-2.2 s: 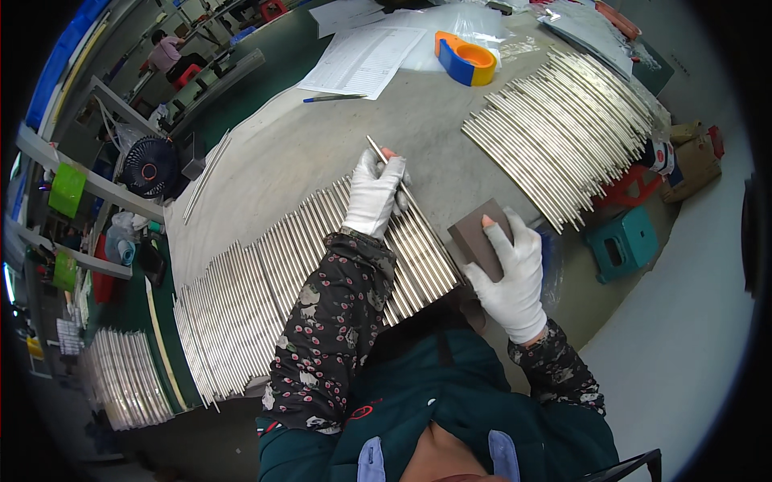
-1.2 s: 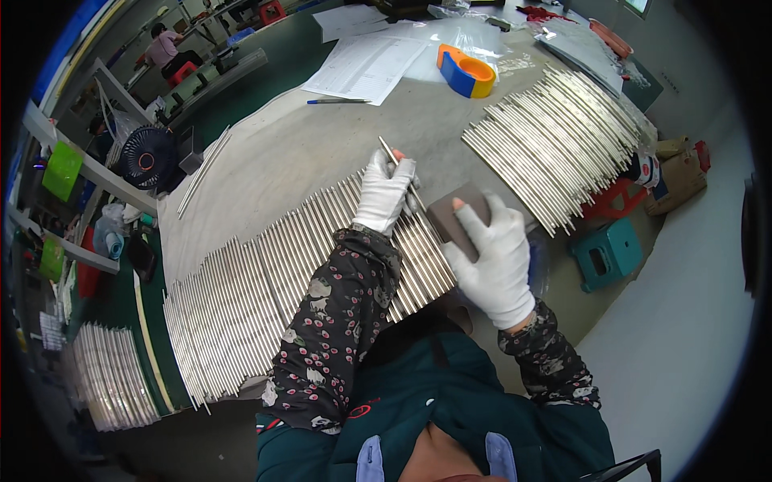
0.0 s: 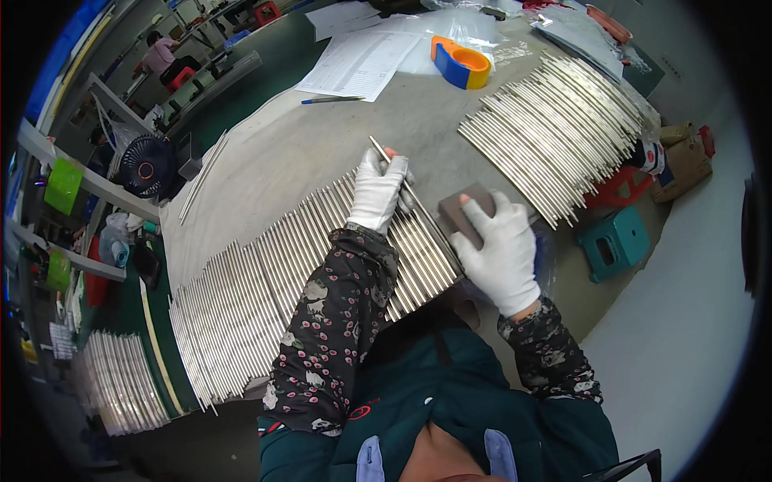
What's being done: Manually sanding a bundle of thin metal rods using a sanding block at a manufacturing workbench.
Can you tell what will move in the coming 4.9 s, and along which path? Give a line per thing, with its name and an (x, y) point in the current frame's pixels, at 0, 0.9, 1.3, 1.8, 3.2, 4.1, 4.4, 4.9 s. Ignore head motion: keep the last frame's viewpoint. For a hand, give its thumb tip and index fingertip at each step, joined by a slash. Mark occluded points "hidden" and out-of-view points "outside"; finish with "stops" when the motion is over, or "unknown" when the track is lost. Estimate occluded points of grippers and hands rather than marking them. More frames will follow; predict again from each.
brown sanding block: (472, 218) (465, 218) (464, 211) (458, 217) (465, 182) (466, 167) stops
right hand: (460, 236)/(468, 198) (448, 250)/(457, 206) (452, 232)/(461, 192) (448, 243)/(453, 200) (455, 205)/(463, 167) (459, 196)/(462, 152) stops

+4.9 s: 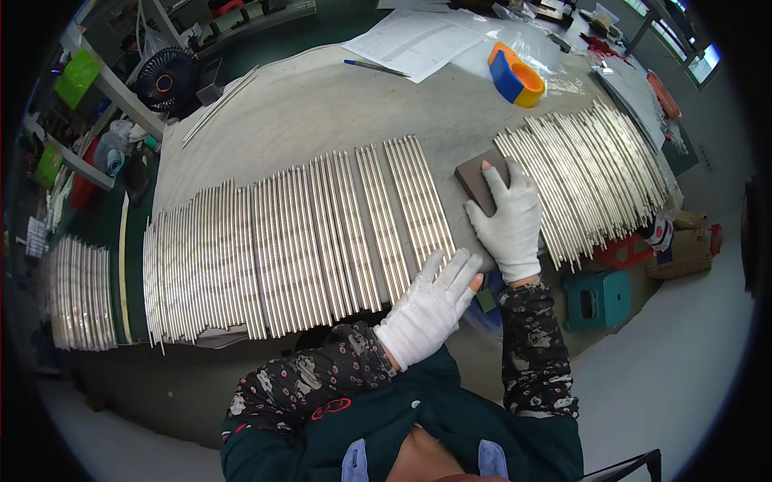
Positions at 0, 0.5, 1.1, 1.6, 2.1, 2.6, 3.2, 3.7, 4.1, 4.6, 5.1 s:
brown sanding block: (486, 182) (486, 182) (485, 182) (486, 182) (484, 198) (433, 205) (431, 215) (488, 185) (478, 180) (476, 181) (457, 210)
thin metal rod: (438, 200) (441, 198) (439, 199) (443, 201) (448, 206) (448, 205) (448, 205) (454, 203) stops
left hand: (454, 325)/(476, 274) (461, 316)/(482, 273) (457, 317)/(477, 274) (466, 326)/(489, 278) (433, 320)/(441, 269) (439, 310)/(441, 270) (443, 315)/(442, 276) (436, 313)/(445, 265) (430, 311)/(438, 267) unknown
right hand: (473, 204)/(488, 165) (474, 203)/(489, 164) (473, 204)/(489, 164) (474, 204)/(491, 166) (474, 219)/(493, 180) (425, 233)/(432, 188) (427, 239)/(435, 197) (481, 202)/(495, 164) (469, 199)/(479, 163) (468, 197)/(477, 162) (447, 230)/(457, 190)

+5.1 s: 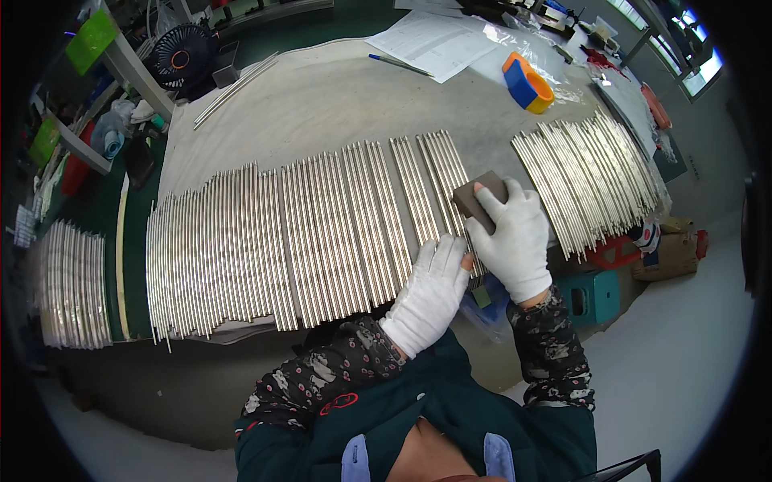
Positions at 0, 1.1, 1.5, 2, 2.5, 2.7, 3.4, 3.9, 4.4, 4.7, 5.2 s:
brown sanding block: (485, 204) (478, 173) (507, 162) (488, 160) (504, 169) stops
thin metal rod: hidden (447, 203) (447, 189) (413, 174) (417, 170) (468, 192) (473, 204) stops
row of thin metal rods: (316, 240) (317, 237) (305, 236) stops
left hand: (456, 298)/(462, 254) (455, 291)/(465, 249) (416, 322)/(418, 267) (414, 307)/(420, 263) (420, 290)/(422, 257) (419, 315)/(425, 283) (290, 277)/(258, 247) (283, 273)/(257, 251) (279, 275)/(254, 252) stops
right hand: (471, 223)/(482, 186) (483, 180)/(488, 160) (510, 174)/(513, 150) (496, 162)/(505, 131) (416, 185)/(412, 181) (470, 195)/(463, 192) (483, 243)/(481, 227) (476, 250)/(482, 232) (478, 251)/(481, 231) (477, 269)/(480, 241) (469, 296)/(473, 249)

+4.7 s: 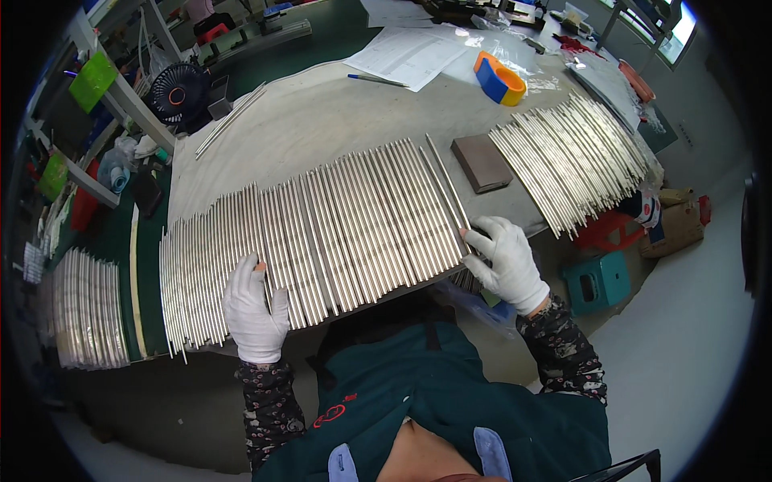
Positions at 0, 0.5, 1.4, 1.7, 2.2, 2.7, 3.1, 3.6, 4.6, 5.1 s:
right hand: (470, 261)/(468, 233) (466, 288)/(462, 242) (462, 278)/(454, 253) (461, 277)/(457, 256) (452, 281)/(446, 262) (443, 284)/(436, 267) (435, 295)/(421, 275) (426, 295)/(409, 276) (403, 305)/(385, 287) (390, 311)/(374, 291)

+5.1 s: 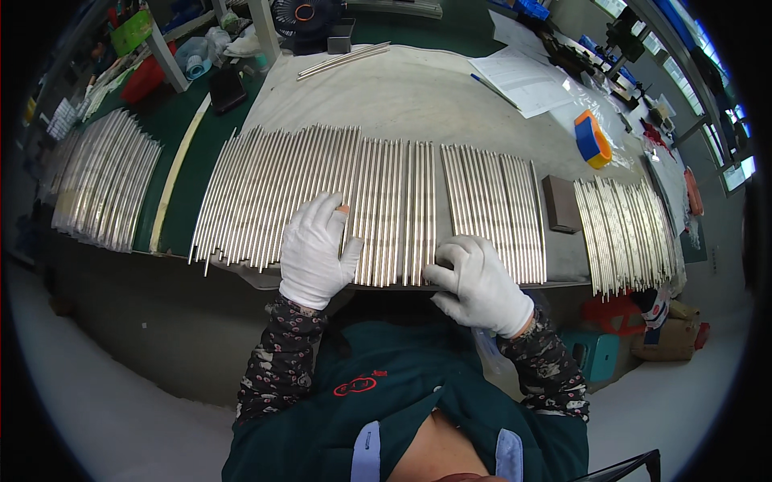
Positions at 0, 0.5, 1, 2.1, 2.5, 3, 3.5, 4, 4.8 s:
row of thin metal rods: (374, 211) (373, 212) (369, 213) (362, 214) (359, 213) (356, 207) (351, 206) (343, 206) (333, 202)
left hand: (355, 241)/(341, 209) (360, 241)/(344, 209) (363, 242)/(349, 210) (352, 236)/(353, 210) (337, 246)/(337, 228) (345, 272)/(333, 255) (332, 271)/(317, 254) (328, 270)/(314, 256) (313, 270)/(296, 255)
right hand: (441, 300)/(437, 276) (432, 299)/(422, 270) (425, 296)/(412, 269) (392, 299)/(384, 268) (383, 301)/(370, 262) (377, 264)/(358, 244) (362, 251)/(349, 241) (346, 251)/(335, 237) (335, 236)/(315, 222)

